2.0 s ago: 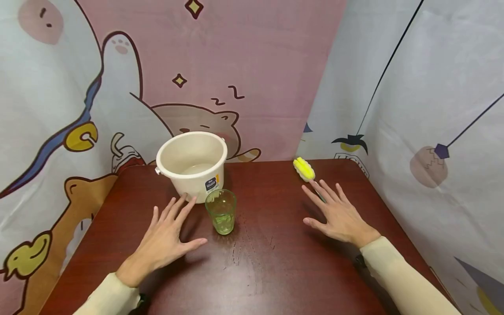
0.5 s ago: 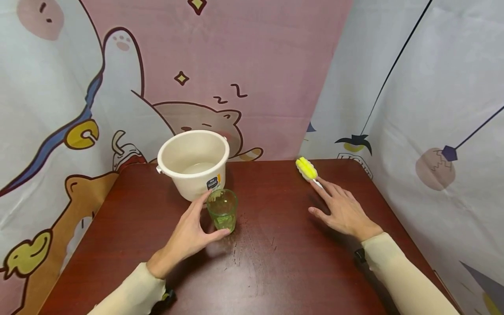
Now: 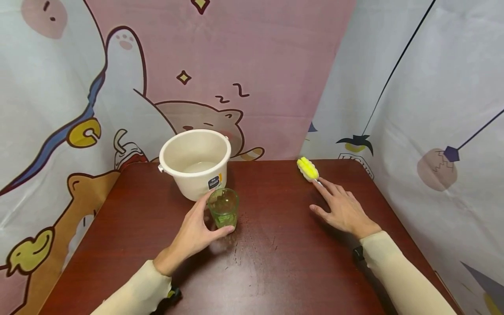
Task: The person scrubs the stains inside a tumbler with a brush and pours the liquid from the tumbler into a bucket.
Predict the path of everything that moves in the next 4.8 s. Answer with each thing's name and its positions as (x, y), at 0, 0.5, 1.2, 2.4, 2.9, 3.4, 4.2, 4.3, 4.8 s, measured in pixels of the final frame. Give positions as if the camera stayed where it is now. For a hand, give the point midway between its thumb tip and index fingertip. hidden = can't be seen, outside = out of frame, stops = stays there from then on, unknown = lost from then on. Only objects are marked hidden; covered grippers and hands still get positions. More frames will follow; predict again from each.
right hand: (318, 194) (320, 194) (321, 192) (328, 191) (330, 192) (335, 189) (333, 188) (332, 188) (322, 190)

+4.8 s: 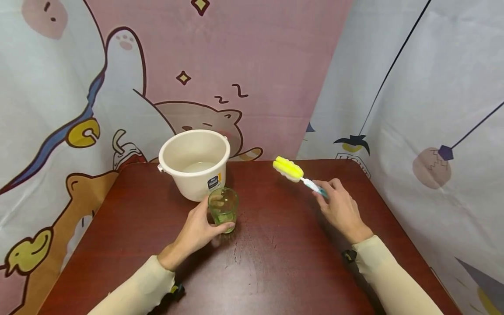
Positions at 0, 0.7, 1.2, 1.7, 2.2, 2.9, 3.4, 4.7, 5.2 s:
yellow sponge brush with turquoise handle: (310, 185) (298, 185) (285, 187) (271, 181) (256, 177) (230, 182) (230, 191) (231, 190) (227, 181)
right hand: (320, 189) (308, 190) (297, 190) (283, 180) (267, 170) (235, 173) (235, 183) (237, 186) (234, 176)

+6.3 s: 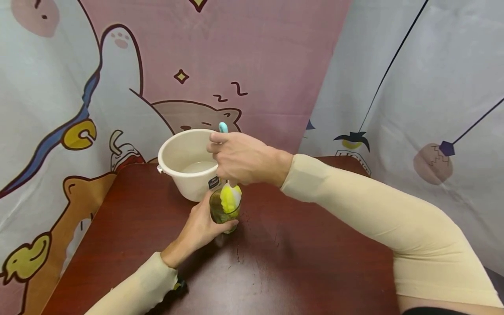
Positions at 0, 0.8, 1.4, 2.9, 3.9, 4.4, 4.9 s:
yellow sponge brush with turquoise handle: (228, 174) (236, 181) (228, 182) (232, 186) (229, 189) (228, 191) (233, 190)
right hand: (238, 174) (244, 184) (236, 174) (235, 183) (236, 190) (233, 198) (238, 195)

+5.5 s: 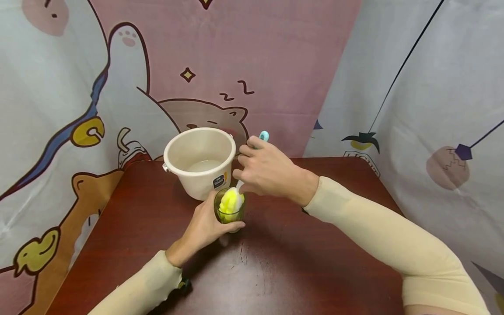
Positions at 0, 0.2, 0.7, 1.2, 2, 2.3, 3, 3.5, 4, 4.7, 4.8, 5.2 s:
yellow sponge brush with turquoise handle: (242, 181) (243, 179) (244, 178) (233, 183) (242, 176) (248, 175) (254, 185) (244, 180) (237, 177) (244, 182) stops
right hand: (248, 183) (250, 181) (247, 183) (238, 178) (248, 183) (255, 182) (259, 190) (247, 183) (243, 175) (253, 180) (255, 181) (244, 184)

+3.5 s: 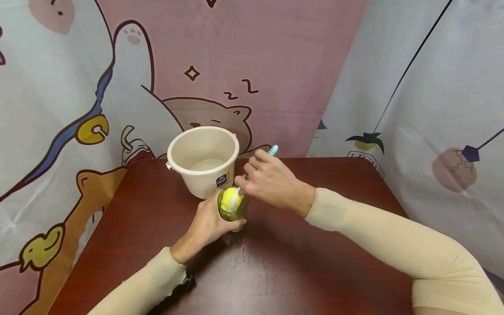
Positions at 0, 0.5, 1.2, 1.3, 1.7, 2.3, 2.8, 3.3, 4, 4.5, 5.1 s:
yellow sponge brush with turquoise handle: (247, 179) (241, 177) (247, 182) (247, 183) (244, 183) (236, 179) (245, 179) (255, 185) (255, 189) (244, 179) (253, 187)
right hand: (251, 182) (247, 174) (257, 179) (259, 181) (248, 183) (243, 178) (252, 179) (263, 186) (266, 193) (250, 180) (258, 184)

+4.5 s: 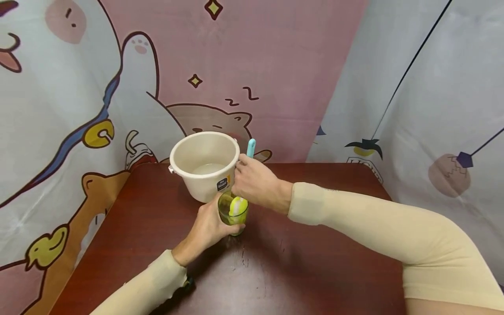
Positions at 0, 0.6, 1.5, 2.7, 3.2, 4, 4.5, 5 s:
yellow sponge brush with turquoise handle: (243, 182) (252, 190) (238, 182) (250, 184) (238, 181) (242, 192) (235, 185) (227, 187)
right hand: (249, 183) (257, 187) (245, 182) (252, 184) (244, 183) (241, 198) (240, 189) (232, 188)

